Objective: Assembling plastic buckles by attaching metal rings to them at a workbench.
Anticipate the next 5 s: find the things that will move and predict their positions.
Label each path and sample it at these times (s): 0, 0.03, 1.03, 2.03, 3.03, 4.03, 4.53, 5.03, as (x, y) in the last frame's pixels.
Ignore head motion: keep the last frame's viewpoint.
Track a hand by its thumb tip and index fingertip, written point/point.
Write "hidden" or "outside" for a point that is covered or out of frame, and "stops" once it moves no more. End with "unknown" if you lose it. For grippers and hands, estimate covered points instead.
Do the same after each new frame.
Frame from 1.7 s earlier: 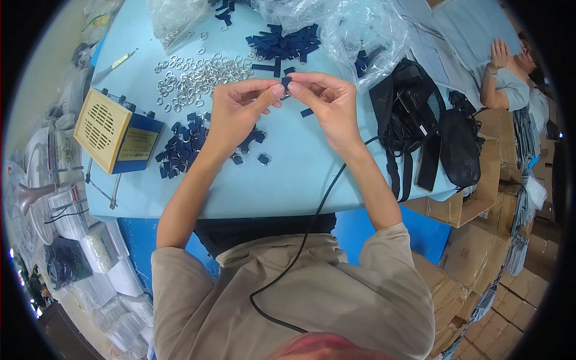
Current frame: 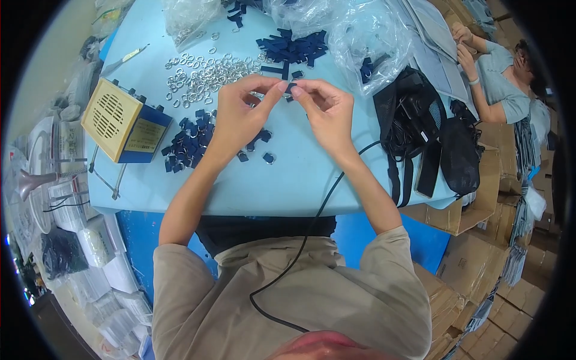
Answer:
navy strap tab with metal ring: hidden hidden hidden (298, 75) (289, 87) stops
left hand: (282, 87)/(283, 85) (283, 87)/(283, 86) (284, 87)/(286, 88) (259, 65)/(261, 66) (284, 95)/(284, 92) (283, 90)/(285, 90) (286, 90)/(290, 90) (285, 88)/(289, 87)

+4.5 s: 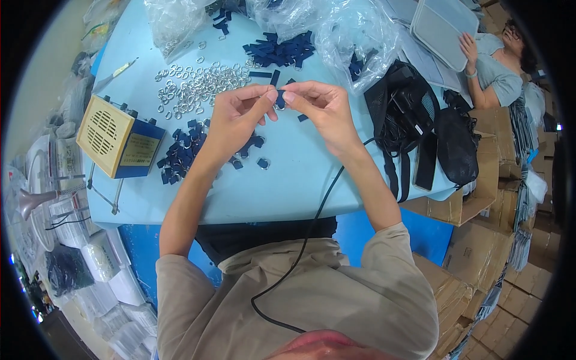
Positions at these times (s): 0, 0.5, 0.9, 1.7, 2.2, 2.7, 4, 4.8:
navy strap tab with metal ring: (280, 98) (279, 94) (282, 87) (282, 91) (285, 92) (285, 142) hidden hidden
navy strap tab with metal ring: (290, 81) (290, 81) (290, 81) (290, 81) (290, 81) (290, 81) (290, 81) (281, 93)
left hand: (275, 94)/(280, 93) (275, 93)/(278, 91) (274, 94)/(275, 93) (274, 98)/(281, 98) (280, 103)/(278, 99) (276, 143)/(274, 135) (246, 73)/(245, 70) (275, 98)/(276, 95)
right hand: (286, 98)/(282, 91) (286, 100)/(283, 91) (289, 96)/(289, 87) (290, 100)/(287, 91) (289, 98)/(291, 88) (290, 148)/(297, 148) (309, 74)/(306, 63) (282, 100)/(286, 92)

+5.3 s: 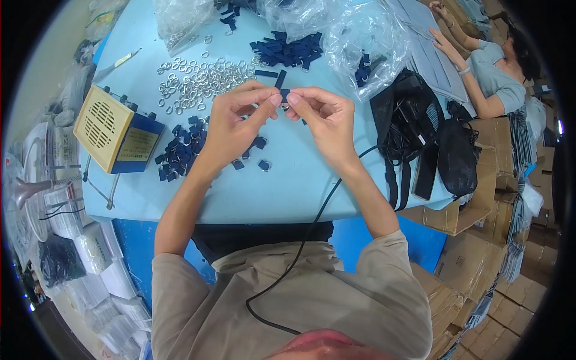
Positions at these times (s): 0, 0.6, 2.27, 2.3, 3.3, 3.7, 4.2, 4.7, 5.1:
navy strap tab with metal ring: hidden hidden hidden hidden hidden (300, 81) (282, 98) (282, 94) (286, 94)
left hand: (279, 100)/(283, 97) (254, 113)/(254, 112) (278, 101)/(279, 99) (278, 100)/(278, 99) (236, 118)/(233, 115) (265, 95)/(262, 96) (276, 101)/(274, 92) (275, 100)/(277, 95) (278, 102)/(279, 93)
right hand: (291, 99)/(287, 95) (280, 105)/(278, 102) (284, 106)/(290, 82) (284, 105)/(289, 84) (298, 87)/(297, 70) (305, 89)/(303, 79) (284, 105)/(283, 80) (284, 101)/(284, 87) (288, 101)/(289, 89)

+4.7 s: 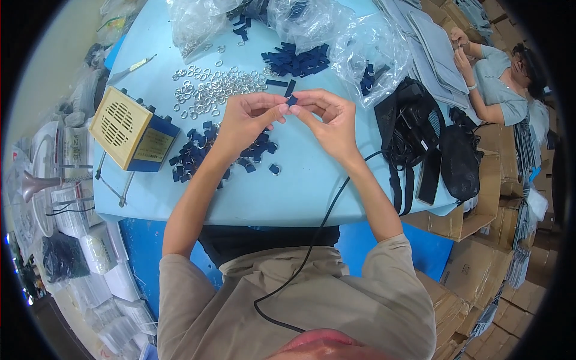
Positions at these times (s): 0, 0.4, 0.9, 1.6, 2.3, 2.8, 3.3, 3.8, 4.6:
navy strap tab with metal ring: (292, 102) (295, 102) (293, 103) (276, 110) hidden hidden hidden hidden hidden
navy strap tab with metal ring: hidden hidden hidden hidden hidden (307, 92) (274, 97) (278, 96) (275, 91)
left hand: (285, 108)/(287, 103) (288, 109)/(289, 101) (287, 110)/(289, 106) (269, 112)/(271, 109) (267, 99)/(268, 98) (268, 98)/(268, 94) (279, 104)/(279, 96) (276, 104)/(274, 94) (271, 99)/(271, 96)
right hand: (294, 108)/(294, 96) (297, 108)/(298, 97) (297, 109)/(300, 92) (297, 109)/(299, 95) (310, 77)/(307, 66) (310, 96)/(312, 89) (281, 103)/(279, 99) (285, 92)/(285, 79) (281, 99)/(283, 87)

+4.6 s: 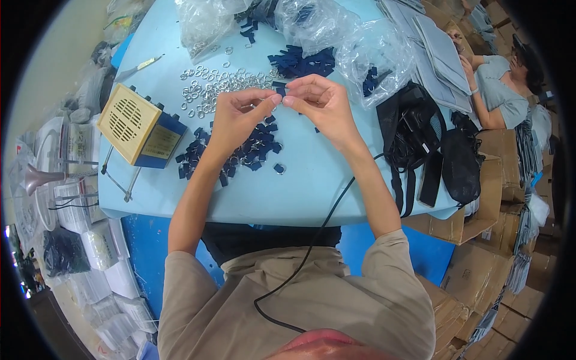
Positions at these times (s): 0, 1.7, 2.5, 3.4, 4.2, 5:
navy strap tab with metal ring: (281, 93) (281, 100) (282, 99) (284, 149) (281, 113) (277, 105)
left hand: (277, 100)/(277, 97) (275, 104)/(279, 102) (276, 108)/(277, 101) (276, 150)/(274, 139) (278, 121)/(273, 105) (270, 103)/(274, 101)
right hand: (287, 100)/(288, 89) (290, 103)/(285, 95) (288, 105)/(289, 97) (287, 153)/(291, 151) (284, 126)/(289, 117) (282, 107)/(292, 98)

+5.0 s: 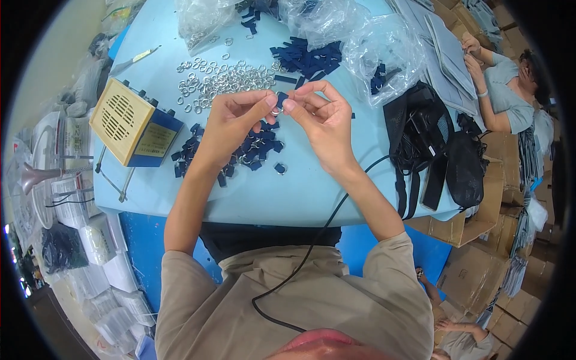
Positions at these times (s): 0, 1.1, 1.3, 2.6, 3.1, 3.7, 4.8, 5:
navy strap tab with metal ring: hidden hidden hidden (341, 69) (328, 66) (310, 79) (302, 84) (299, 87)
left hand: (273, 100)/(277, 97) (248, 74)/(251, 76) (267, 85)/(266, 86) (272, 90)/(271, 89) (298, 76)/(296, 73) (301, 98)/(302, 101) (294, 94)/(295, 85) (291, 94)/(292, 87)
right hand: (286, 104)/(296, 94) (324, 80)/(324, 67) (314, 87)/(318, 66) (341, 76)/(338, 54) (328, 73)/(335, 53) (311, 88)/(319, 67) (304, 93)/(307, 84) (301, 95)/(305, 85)

